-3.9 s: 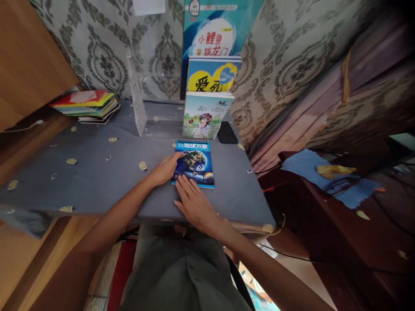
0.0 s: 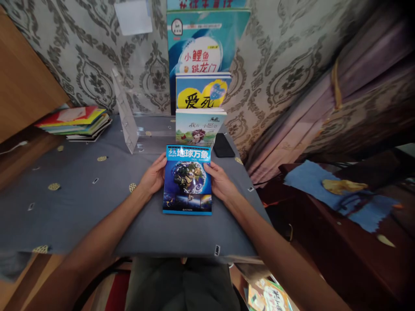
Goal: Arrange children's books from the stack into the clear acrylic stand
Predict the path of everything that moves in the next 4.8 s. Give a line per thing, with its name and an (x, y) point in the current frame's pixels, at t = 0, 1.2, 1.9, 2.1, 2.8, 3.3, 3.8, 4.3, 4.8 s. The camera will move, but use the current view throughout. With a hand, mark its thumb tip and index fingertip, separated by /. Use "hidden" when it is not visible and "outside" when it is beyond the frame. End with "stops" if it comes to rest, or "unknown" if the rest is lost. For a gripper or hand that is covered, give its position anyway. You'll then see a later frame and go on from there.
blue book with Earth cover: (188, 180) (188, 179) (188, 179) (188, 179) (194, 180) (192, 171) (189, 167) (184, 165) (180, 175)
left hand: (169, 159)/(170, 152) (169, 157)/(170, 152) (169, 157)/(169, 152) (169, 157)/(170, 152) (177, 170)/(181, 164) (174, 167)/(174, 160) (170, 165)/(170, 158) (169, 170)/(170, 156) (172, 174)/(173, 170)
right hand: (202, 165)/(199, 161) (207, 157)/(197, 160) (207, 157)/(197, 159) (207, 157)/(198, 159) (211, 154)/(203, 157) (215, 160)/(206, 161) (212, 167)/(205, 160) (213, 171)/(206, 164) (206, 174)/(203, 169)

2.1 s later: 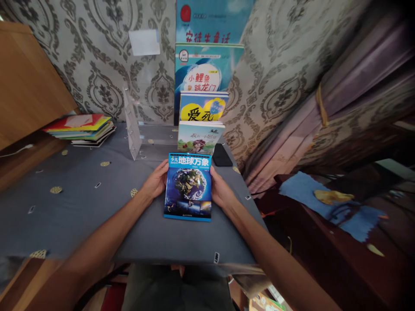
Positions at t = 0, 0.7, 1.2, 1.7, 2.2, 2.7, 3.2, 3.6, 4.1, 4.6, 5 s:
blue book with Earth cover: (189, 186) (193, 186) (191, 178) (189, 174) (185, 171) (181, 180) (184, 179) (194, 173) (199, 150) (199, 133) (197, 135)
left hand: (172, 164)/(172, 159) (179, 176)/(183, 171) (176, 173)/(176, 167) (172, 172)/(172, 164) (172, 176)/(173, 163) (175, 180)/(175, 176) (178, 179)/(182, 174) (187, 172)/(185, 164) (189, 150)/(190, 143) (185, 138)/(184, 136) (182, 140)/(180, 138)
right hand: (207, 165)/(198, 167) (211, 163)/(203, 165) (215, 168)/(207, 169) (213, 174)/(205, 168) (214, 178)/(207, 172) (206, 181)/(203, 176) (205, 176)/(200, 175) (210, 169)/(206, 164) (215, 153)/(209, 147) (214, 144)/(209, 142) (213, 146)/(211, 140)

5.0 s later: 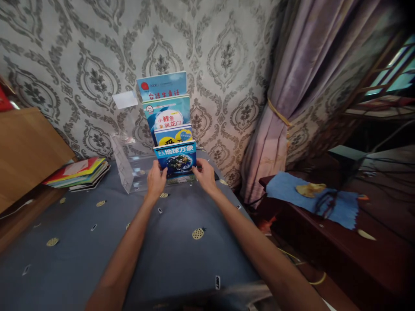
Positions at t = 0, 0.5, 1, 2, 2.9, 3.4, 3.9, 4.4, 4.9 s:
left hand: (165, 168)/(163, 166) (164, 168)/(162, 165) (165, 170)/(162, 164) (165, 172)/(164, 161) (164, 173)/(164, 160) (166, 173)/(162, 159) (166, 172)/(159, 155) (166, 172)/(160, 156) (167, 173)/(161, 158)
right hand: (193, 167)/(191, 162) (195, 167)/(191, 160) (198, 168)/(193, 162) (193, 171)/(192, 159) (193, 166)/(192, 158) (193, 168)/(193, 158) (192, 164)/(193, 153) stops

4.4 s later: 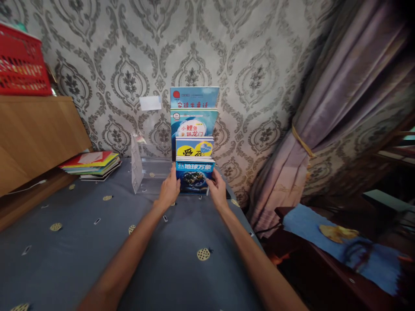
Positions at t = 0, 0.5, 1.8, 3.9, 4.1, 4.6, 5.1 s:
left hand: (178, 180)/(175, 162) (179, 180)/(175, 164) (187, 175)/(189, 166) (218, 295)/(230, 292) (182, 240)/(185, 238) (127, 190)/(132, 191) (105, 158)/(96, 156)
right hand: (206, 178)/(209, 166) (205, 179)/(209, 166) (188, 194)/(192, 205) (180, 203)/(189, 212) (179, 203)/(185, 212) stops

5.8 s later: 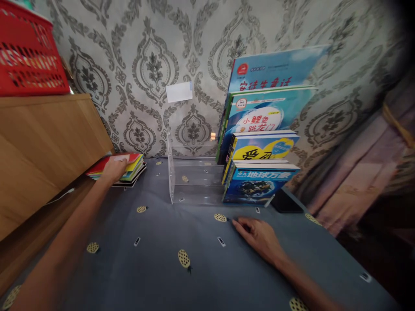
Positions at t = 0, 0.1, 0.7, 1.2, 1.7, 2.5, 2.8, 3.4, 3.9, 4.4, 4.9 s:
red book with pale text panel: (117, 162) (115, 165) (115, 177) (120, 213) (134, 234) outside (247, 305) (238, 300) stops
left hand: (125, 166)/(125, 165) (125, 169)/(122, 169) (112, 190)/(121, 179) (116, 228)/(127, 216) (122, 260)/(135, 241) outside outside (207, 253)/(212, 243) (207, 253)/(210, 242) (208, 252)/(208, 239) (248, 258)/(248, 243)
right hand: (232, 220)/(243, 235) (232, 221)/(243, 235) (232, 221)/(241, 235) (231, 221)/(239, 234) (232, 221)/(237, 234) (235, 218)/(233, 223) (235, 220)/(231, 222) (215, 248)/(207, 236) (246, 239)/(237, 235) (248, 226)/(238, 220) (250, 224)/(239, 219)

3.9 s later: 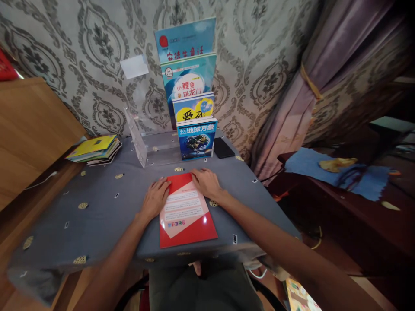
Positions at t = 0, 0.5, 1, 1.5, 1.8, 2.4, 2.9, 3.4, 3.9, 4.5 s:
left hand: (167, 189)/(171, 183) (167, 188)/(170, 182) (192, 185)/(195, 178) (195, 192)/(200, 186) (197, 203)/(204, 196) (207, 246)/(217, 236) (191, 221)/(199, 208) (170, 191)/(172, 181) stops
right hand: (193, 175)/(190, 176) (197, 168)/(191, 167) (197, 167)/(191, 165) (197, 166)/(191, 165) (196, 166)/(191, 165) (197, 166)/(191, 166) (195, 171)/(190, 168) (194, 173)/(189, 171) (161, 244)/(159, 246) (212, 251)/(196, 248)

